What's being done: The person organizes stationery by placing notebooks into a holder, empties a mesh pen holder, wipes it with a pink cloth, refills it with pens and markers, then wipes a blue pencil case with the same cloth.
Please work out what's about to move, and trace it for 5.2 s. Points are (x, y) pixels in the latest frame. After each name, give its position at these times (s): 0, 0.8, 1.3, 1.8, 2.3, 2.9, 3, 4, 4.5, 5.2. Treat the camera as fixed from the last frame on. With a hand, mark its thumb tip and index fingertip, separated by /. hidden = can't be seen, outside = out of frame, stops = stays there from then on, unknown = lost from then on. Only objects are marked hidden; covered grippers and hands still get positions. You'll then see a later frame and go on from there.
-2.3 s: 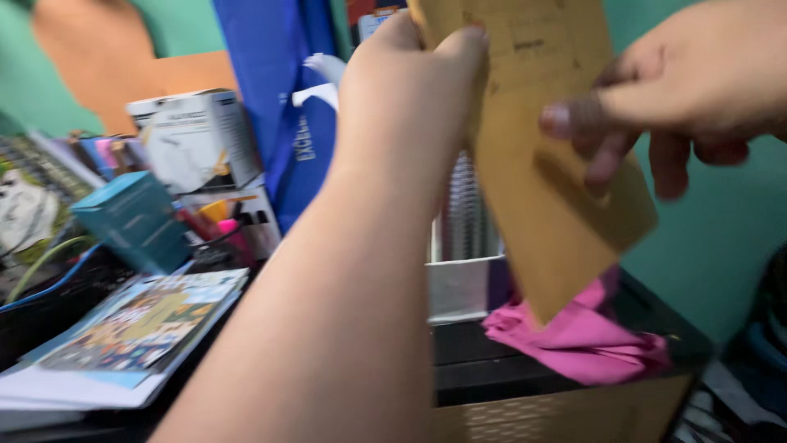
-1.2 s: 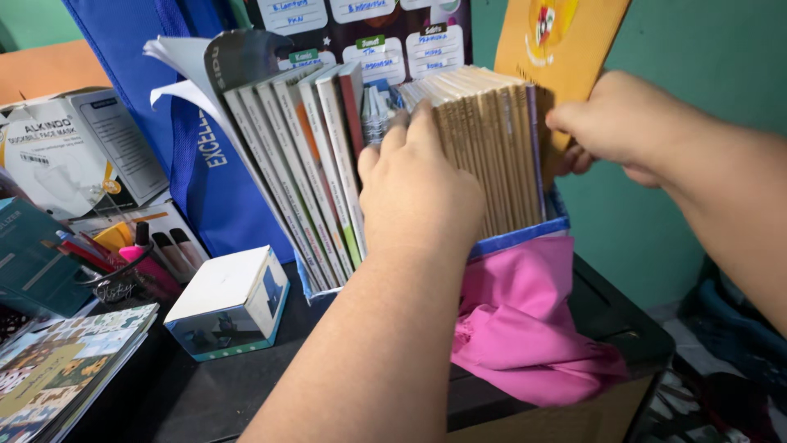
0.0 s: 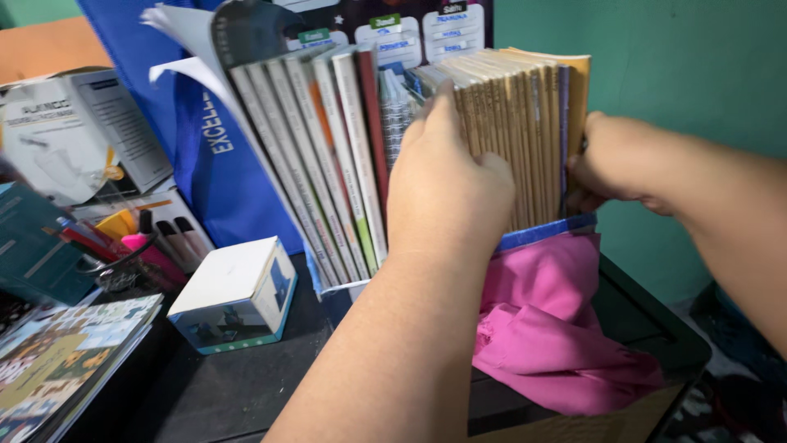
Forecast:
orange notebook: (571, 123) hidden hidden hidden hidden hidden hidden (494, 138) stops
stack of patterned papers and booklets: (64, 363) (37, 377) (46, 389) (107, 295) (230, 257) (238, 261) (236, 253) (129, 88) outside outside
left hand: (477, 151)/(437, 76) outside outside outside (85, 375)/(52, 329) (100, 366)/(90, 335) (103, 366)/(93, 336) outside outside outside
right hand: (564, 157)/(563, 148) (100, 407)/(69, 381) outside (46, 338)/(81, 288) (202, 332)/(220, 285) (245, 327)/(258, 286) (252, 318)/(271, 286) (477, 108)/(437, 70) (475, 130)/(444, 96) (269, 176)/(251, 151)

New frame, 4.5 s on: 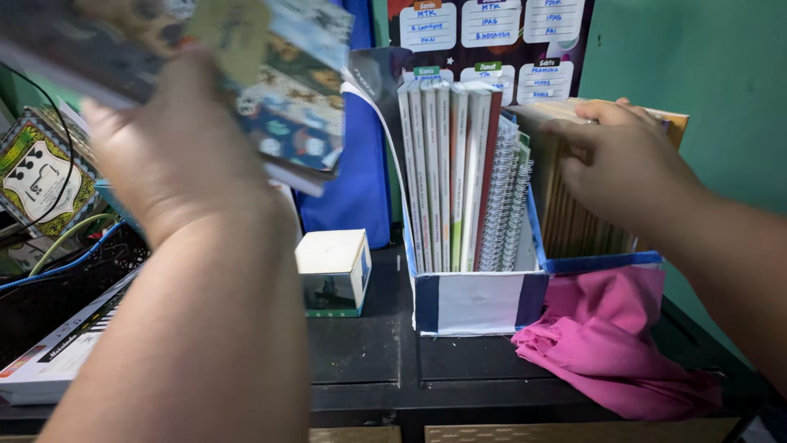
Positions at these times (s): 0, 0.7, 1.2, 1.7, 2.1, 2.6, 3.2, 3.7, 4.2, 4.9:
stack of patterned papers and booklets: (215, 62) (233, 110) (331, 95) (391, 113) (403, 145) (419, 145) (418, 160) (407, 175) stops
small white and teal box: (332, 271) (332, 271) (332, 271) (332, 271) (332, 271) (332, 271) (332, 271) (345, 243) (274, 229) (61, 311)
left hand: (200, 62)/(148, 29) (264, 130)/(249, 114) (346, 108)/(337, 98) (416, 156)/(408, 136) (428, 193)/(399, 187) (419, 210)/(415, 200) (447, 221)/(406, 191) (374, 240)/(335, 220) (295, 251)/(246, 220) (163, 274)/(128, 241)
right hand: (574, 162)/(551, 133) (420, 173)/(408, 154) (445, 166)/(438, 153) (444, 173)/(439, 157) (447, 173)/(441, 157) (493, 144)/(503, 88) (496, 191)/(505, 193) (498, 196)/(523, 162) (390, 242)/(390, 203) (348, 338)/(344, 314)

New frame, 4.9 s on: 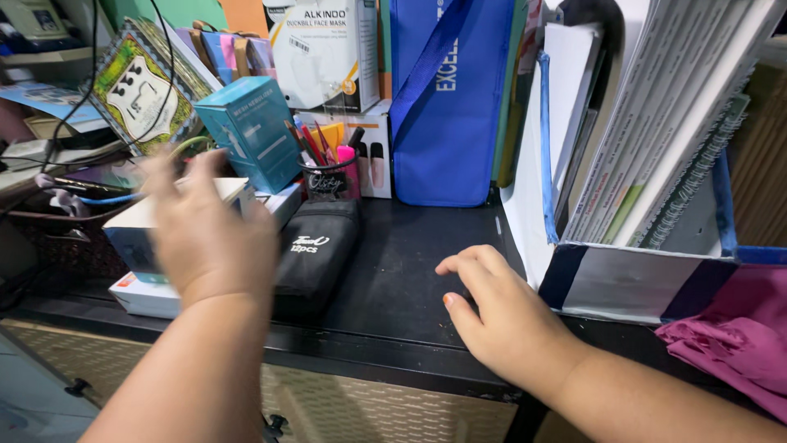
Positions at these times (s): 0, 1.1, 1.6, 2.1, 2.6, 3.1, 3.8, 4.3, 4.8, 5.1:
small white and teal box: (154, 231) (185, 229) stops
black mesh pen holder: (331, 178) (435, 213) (439, 270) (444, 268) (402, 254) (391, 241) (404, 254) (421, 237) (426, 235) (404, 229)
bunch of clear ruler, orange piece and marker: (349, 128) (349, 128) (469, 183) (472, 162) (518, 109) (458, 274) (475, 277) stops
bunch of pens and pink highlighter: (322, 150) (322, 150) (322, 150) (322, 150) (322, 150) (322, 150) (401, 202) (469, 196) (478, 197) (469, 210)
left hand: (253, 206)/(220, 164) (427, 201)/(403, 187) (453, 244)/(426, 219) (467, 258)/(426, 226) (407, 265)/(378, 241) (428, 277)/(352, 220) (447, 281)/(369, 206) (452, 277)/(394, 191) (427, 288)/(398, 185) (393, 282)/(357, 200)
right hand: (450, 302)/(445, 275) (478, 268)/(491, 219) (459, 205)/(477, 180) (465, 171)/(479, 164) (531, 76)/(532, 74) (490, 294)/(468, 268) (404, 221)/(436, 165) (424, 188)/(431, 188) (469, 160)/(470, 157) (487, 157)/(485, 164)

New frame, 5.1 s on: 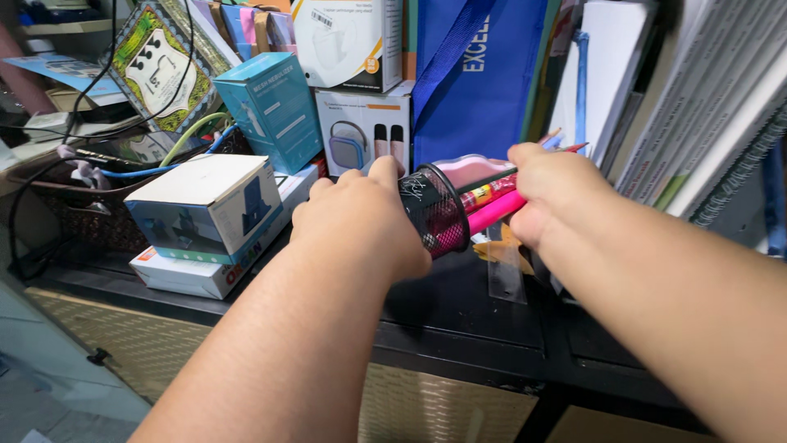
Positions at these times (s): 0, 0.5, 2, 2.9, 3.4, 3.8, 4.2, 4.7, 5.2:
black mesh pen holder: (433, 212) (421, 226) (431, 213) (337, 197) (237, 226) (280, 220) (404, 164) (478, 182) (455, 214)
bunch of pens and pink highlighter: (492, 197) (481, 222) (456, 254) stops
left hand: (420, 265)/(384, 180) (388, 241)/(388, 196) (412, 271)/(413, 164) (355, 256)/(314, 185) (253, 289)/(225, 217) (285, 276)/(251, 196) (413, 247)/(379, 120) (487, 260)/(473, 137) (468, 278)/(438, 165)
right hand: (518, 141)/(514, 149) (510, 154)/(511, 173) (446, 219)/(449, 212) (432, 158)/(433, 163) (319, 140)/(320, 142) (317, 126)/(317, 130) (457, 117)/(442, 122) (511, 210)/(501, 210) (470, 210)/(450, 199)

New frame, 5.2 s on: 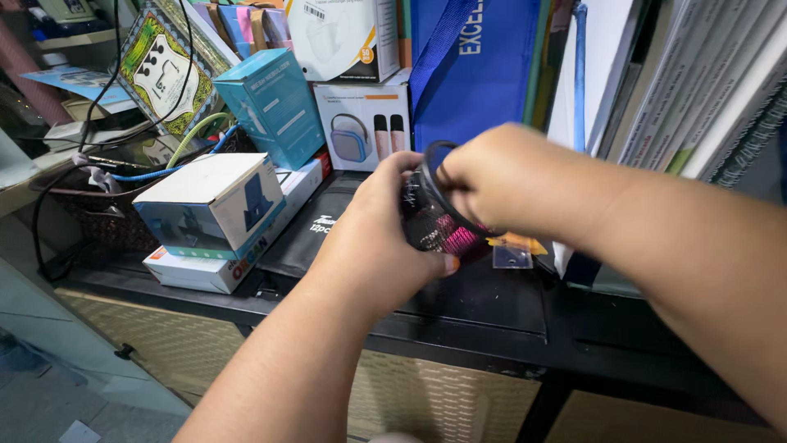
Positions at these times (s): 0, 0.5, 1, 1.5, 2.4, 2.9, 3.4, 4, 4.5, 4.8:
black mesh pen holder: (437, 207) (421, 227) (409, 225) (409, 225) (403, 172) (402, 220) (404, 166) (597, 195) outside outside
white pill blister pack: hidden (417, 142) (324, 131) hidden hidden hidden hidden hidden hidden hidden
pink cloth: hidden hidden hidden hidden hidden (744, 297) (744, 297) outside outside hidden
left hand: (454, 270)/(417, 159) (440, 211)/(330, 163) (302, 133)/(298, 121) (320, 154)/(313, 152) (412, 208)/(310, 151) (424, 193)/(361, 142) (354, 98)/(356, 116) (495, 147)/(529, 189) (701, 86)/(700, 158) (784, 27)/(751, 109)
right hand: (456, 201)/(436, 192) (428, 134)/(423, 129) (420, 111)/(410, 106) (452, 148)/(436, 148) (454, 197)/(452, 198) (446, 239)/(430, 233) (509, 215)/(495, 222) outside outside outside

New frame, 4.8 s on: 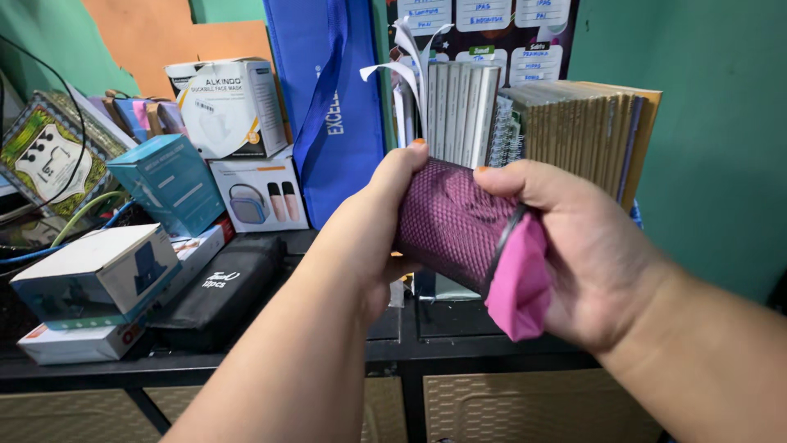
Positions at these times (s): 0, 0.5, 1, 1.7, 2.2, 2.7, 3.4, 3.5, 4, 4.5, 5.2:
black mesh pen holder: (457, 224) (451, 233) (455, 251) (444, 272) (403, 284) (389, 260) (445, 285) (446, 283) (411, 286) (434, 295) (481, 224)
pink cloth: (498, 252) (494, 267) (510, 268) (435, 272) (496, 270) (554, 122) (461, 296) (481, 301) (527, 298) (474, 237) (541, 204)
left hand: (413, 147)/(437, 179) (410, 163)/(431, 199) (414, 178)/(445, 202) (418, 206)/(446, 244) (369, 233)/(403, 262) (346, 234)/(390, 242) (409, 221)/(434, 253) (406, 222)/(438, 250) (377, 227)/(407, 252) (428, 211)/(467, 223) (432, 209)/(484, 229)
right hand: (481, 186)/(439, 195) (478, 240)/(449, 230) (466, 234)/(427, 233) (444, 310)/(446, 288) (512, 288)/(508, 279) (615, 106)/(587, 102) (475, 353)/(459, 321) (461, 323)/(430, 303) (535, 327)/(495, 276) (478, 227)/(486, 190) (506, 171)/(506, 155)

